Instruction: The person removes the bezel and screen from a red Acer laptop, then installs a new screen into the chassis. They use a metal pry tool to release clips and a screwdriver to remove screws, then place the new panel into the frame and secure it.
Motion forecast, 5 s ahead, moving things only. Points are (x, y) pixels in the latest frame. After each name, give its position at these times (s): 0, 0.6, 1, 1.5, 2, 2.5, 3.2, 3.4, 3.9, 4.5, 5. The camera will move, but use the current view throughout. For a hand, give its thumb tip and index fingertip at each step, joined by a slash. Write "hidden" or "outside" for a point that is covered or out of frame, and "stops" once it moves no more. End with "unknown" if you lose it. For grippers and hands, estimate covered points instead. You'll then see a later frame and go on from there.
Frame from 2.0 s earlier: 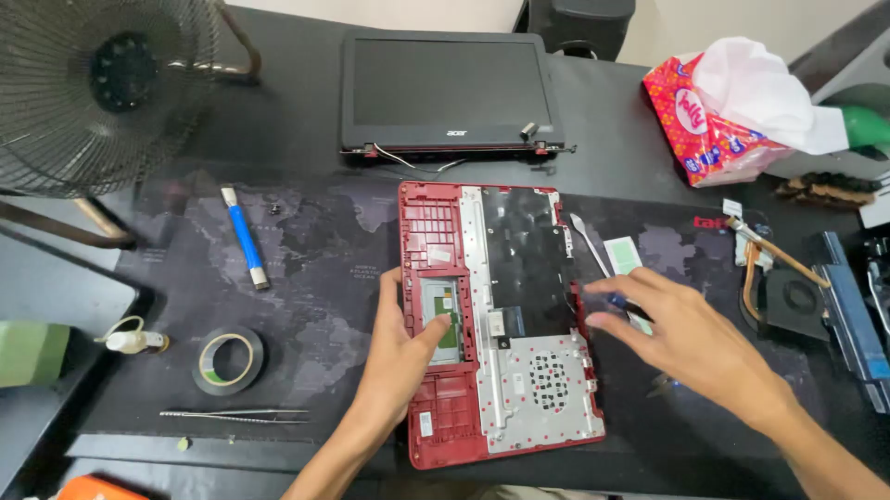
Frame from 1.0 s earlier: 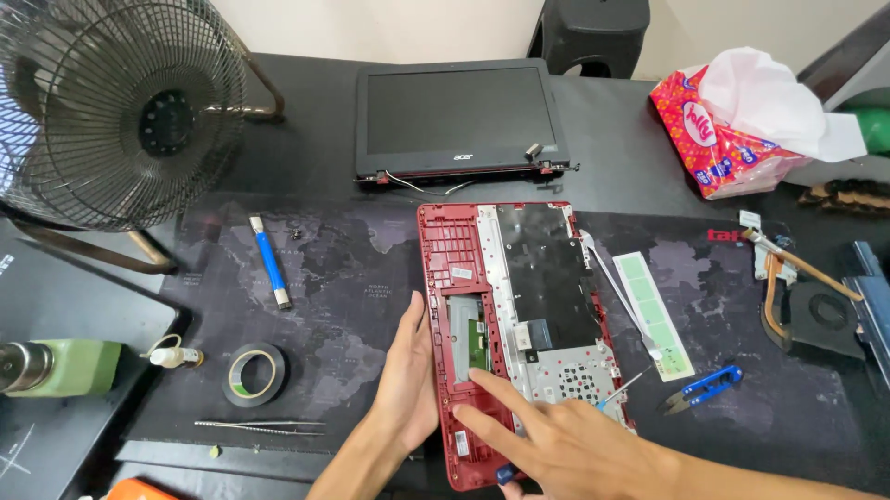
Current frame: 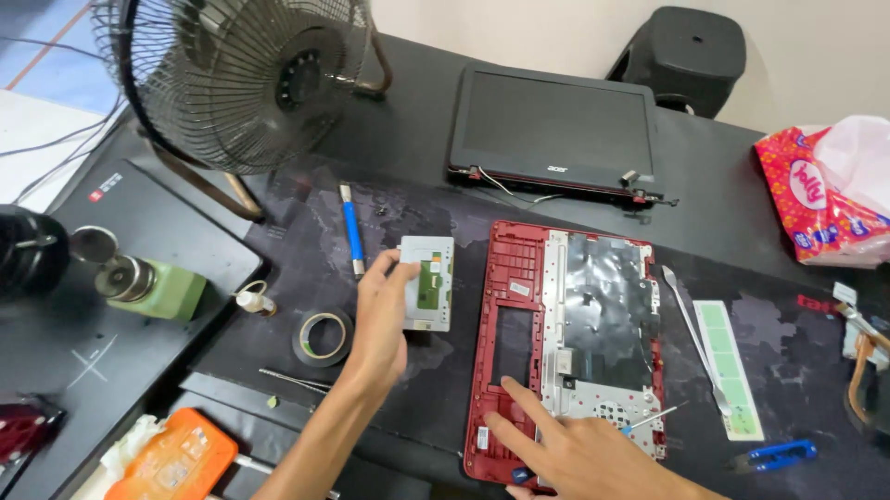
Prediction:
silver touchpad module with green board: (426, 283) (403, 259) (340, 211) (325, 243) stops
black and blue screwdriver: (612, 436) (411, 276) (337, 209) (349, 203) (763, 267) (774, 297) stops
Acer laptop display assembly with red lid: (556, 131) (556, 131) (556, 131) (556, 131) (556, 131) (556, 131) (563, 125) (570, 122) (583, 125) (587, 94) (583, 89)
left hand: (413, 265)/(420, 258) (382, 236)/(387, 220) (299, 178)/(245, 136) (283, 175)/(268, 144) (469, 275)/(478, 252) (463, 184)/(452, 168) (460, 146)/(456, 159) (472, 143)/(467, 156) (496, 148)/(494, 138) (490, 135)/(488, 127) (476, 124)/(472, 112)
right hand: (519, 482)/(496, 410) (396, 325)/(389, 244) (325, 270)/(317, 182) (345, 231)/(337, 190) (727, 250)/(733, 216) (734, 221)/(739, 196) (680, 182)/(675, 180) (688, 173)/(689, 181) (757, 202)/(737, 217) (712, 324)/(688, 297) (621, 288)/(651, 263)

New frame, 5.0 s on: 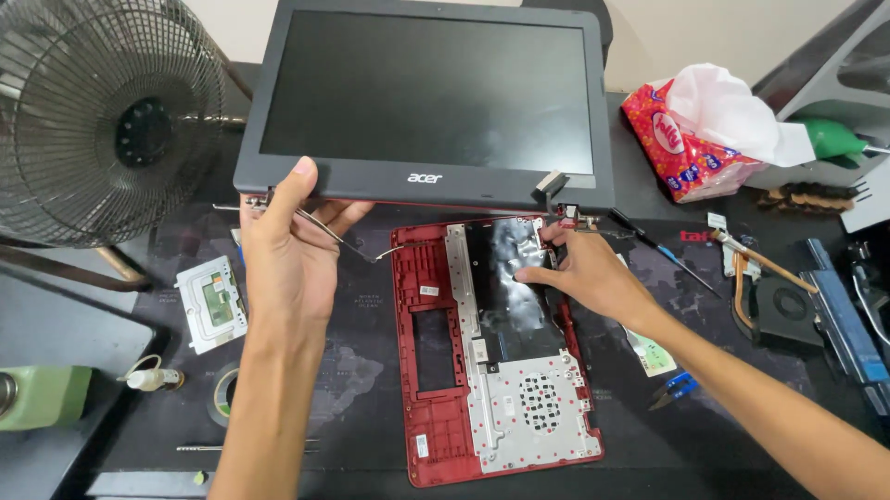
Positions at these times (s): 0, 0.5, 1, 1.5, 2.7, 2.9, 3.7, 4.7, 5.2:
red laptop palmrest with keyboard plate: (492, 347) (482, 351) (484, 287) hidden hidden hidden (448, 133) stops
Acer laptop display assembly with red lid: (428, 100) (397, 68) (399, 62) (406, 56) (433, 107) (477, 126) (421, 241) (443, 253) (419, 262)
left hand: (304, 165)/(301, 152) (249, 155)/(248, 133) (229, 155)/(234, 138) (241, 151)/(245, 132) (307, 176)/(303, 169) (368, 186)/(357, 177) (298, 255)/(291, 230) (291, 254)/(307, 225) (481, 268)/(459, 191)
right hand: (521, 277)/(547, 244) (526, 260)/(537, 222) (599, 207)/(588, 201) (532, 134)/(524, 133) (616, 115)/(563, 136) (650, 126)/(596, 116) (564, 261)/(571, 245) (548, 265)/(547, 256) (589, 290)/(600, 264)

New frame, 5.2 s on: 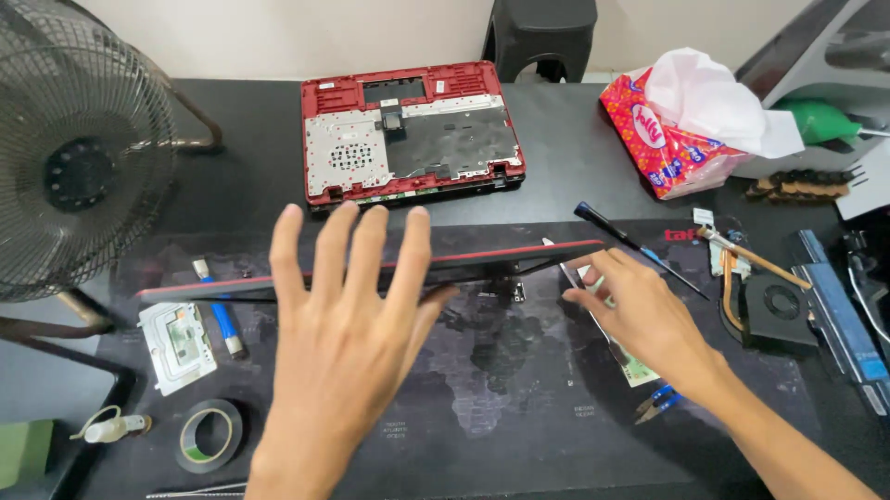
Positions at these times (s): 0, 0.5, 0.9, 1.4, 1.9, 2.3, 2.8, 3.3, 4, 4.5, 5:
Acer laptop display assembly with red lid: (389, 275) (384, 278) (383, 290) (385, 300) (383, 304) (382, 308) (379, 309) (380, 305) (386, 315) (399, 316) (387, 334)
metal pry tool: (584, 299) (591, 285) (618, 250) (709, 259) (791, 375) (732, 389) (700, 386) (734, 377) (715, 406) (811, 402) (833, 401)
left hand: (442, 291)/(410, 213) (485, 280)/(467, 219) (530, 301)/(534, 248) (543, 313)/(562, 287) (545, 306)/(567, 302) (541, 316)/(564, 317) (546, 321)/(566, 314) (543, 327)/(559, 312) (551, 328)/(556, 326) (528, 333)/(542, 308) (463, 335)/(473, 320)
right hand: (568, 296)/(579, 267) (584, 292)/(582, 280) (609, 263)/(601, 255) (623, 275)/(623, 267) (681, 329)/(724, 322) (639, 353)/(671, 342) (638, 346)/(666, 344) (651, 324)/(662, 322) (630, 353)/(658, 359) (657, 324)/(674, 327) (641, 325)/(655, 325)

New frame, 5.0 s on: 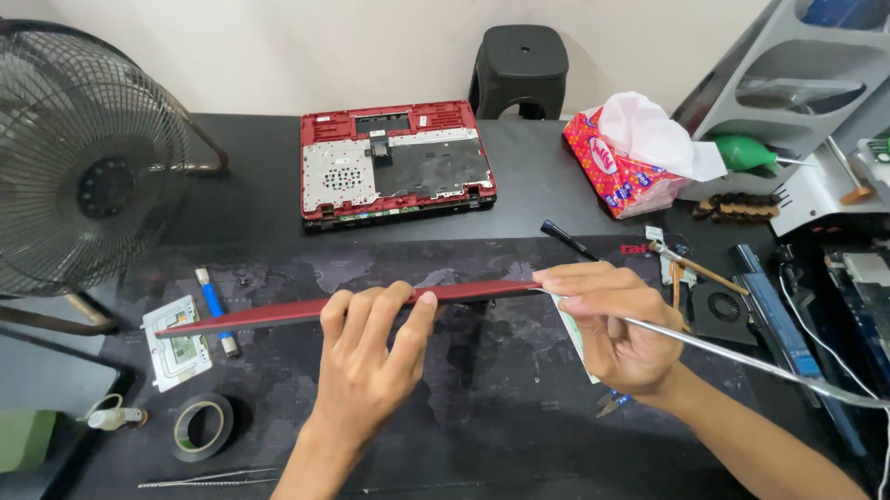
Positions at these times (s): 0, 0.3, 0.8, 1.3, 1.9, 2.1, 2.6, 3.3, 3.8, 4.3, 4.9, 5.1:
Acer laptop display assembly with red lid: (359, 307) (370, 299) (370, 308) (376, 303) (376, 315) (375, 316) (374, 312) (376, 316) (379, 314) (371, 308) (364, 310) (361, 310)
metal pry tool: (709, 347) (682, 328) (632, 345) (612, 343) (622, 350) (621, 355) (618, 335) (588, 375) (479, 385) (569, 301) (443, 354) (452, 338)
left hand: (426, 314)/(430, 294) (429, 322)/(437, 297) (445, 322)/(448, 296) (392, 331)/(388, 317) (400, 342)/(392, 345) (400, 337)/(393, 340) (403, 338)/(389, 333) (401, 340)/(392, 339) (399, 352)/(393, 334) (388, 347)/(384, 327) (323, 365)/(311, 345) (310, 368)/(305, 347)
right hand: (571, 301)/(579, 297) (574, 295)/(577, 292) (548, 304)/(549, 298) (525, 320)/(530, 312) (544, 324)/(543, 324) (540, 322)/(540, 325) (511, 323)/(521, 313) (489, 342)/(484, 339) (451, 357)/(460, 355) (467, 315)/(473, 308) (388, 340)/(388, 334) (402, 342)/(390, 329)

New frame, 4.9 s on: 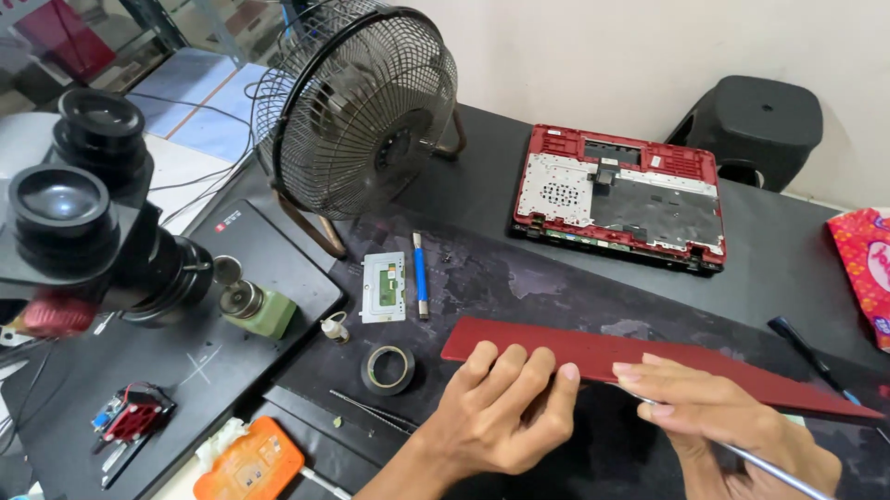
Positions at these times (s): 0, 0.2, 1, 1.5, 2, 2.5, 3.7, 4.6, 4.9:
Acer laptop display assembly with red lid: (633, 361) (621, 358) (616, 348) (617, 353) (612, 357) (607, 353) (594, 357) stops
metal pry tool: (730, 447) (727, 430) (715, 383) (736, 404) (673, 441) (671, 419) (522, 419) (622, 377) (559, 444)
left hand: (561, 392)/(569, 372) (548, 388)/(563, 371) (549, 381)/(560, 377) (536, 386)/(540, 368) (511, 385)/(484, 375) (497, 381)/(482, 369) (498, 383)/(446, 386) (494, 376)/(439, 385) (501, 381)/(444, 389)
right hand: (651, 401)/(664, 398) (649, 405)/(652, 389) (651, 384)/(651, 371) (648, 385)/(656, 373) (583, 407)/(589, 404) (571, 400)/(576, 397) (512, 415)/(519, 410) (524, 388)/(520, 374) (513, 403)/(505, 393)

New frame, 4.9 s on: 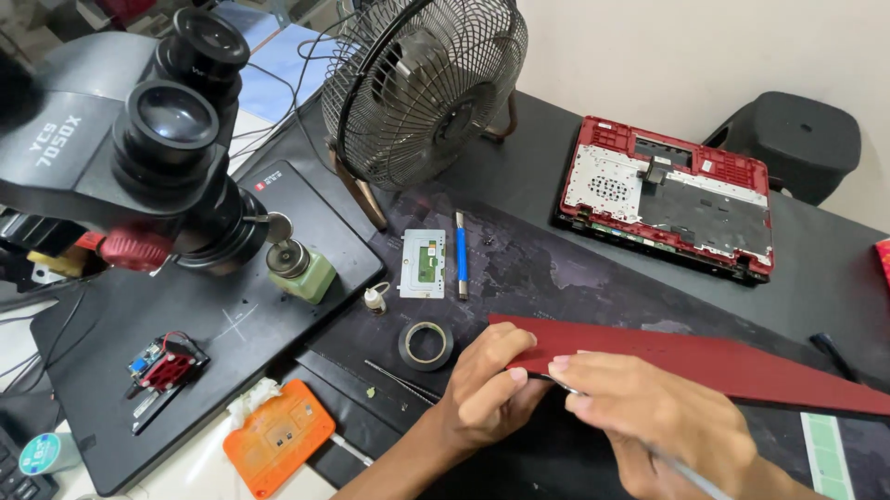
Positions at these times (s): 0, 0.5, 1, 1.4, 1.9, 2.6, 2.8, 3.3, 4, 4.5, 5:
Acer laptop display assembly with red lid: (681, 364) (676, 361) (673, 360) (695, 359) (717, 346) (723, 337) (713, 334) (710, 330) (689, 326) (669, 325) (642, 321)
metal pry tool: (647, 444) (650, 435) (699, 420) (739, 423) outside outside outside outside outside outside outside
left hand: (558, 372)/(511, 374) (556, 369)/(513, 370) (556, 373)/(518, 371) (539, 360)/(521, 354) (588, 352)/(628, 335) (785, 413)/outside (814, 415)/outside (843, 425)/outside (858, 415)/outside (850, 411)/outside (843, 413)/outside
right hand: (590, 397)/(590, 385) (582, 399)/(590, 390) (604, 394)/(612, 384) (629, 391)/(637, 374) outside outside outside outside outside (862, 455)/outside (820, 453)/(852, 453)

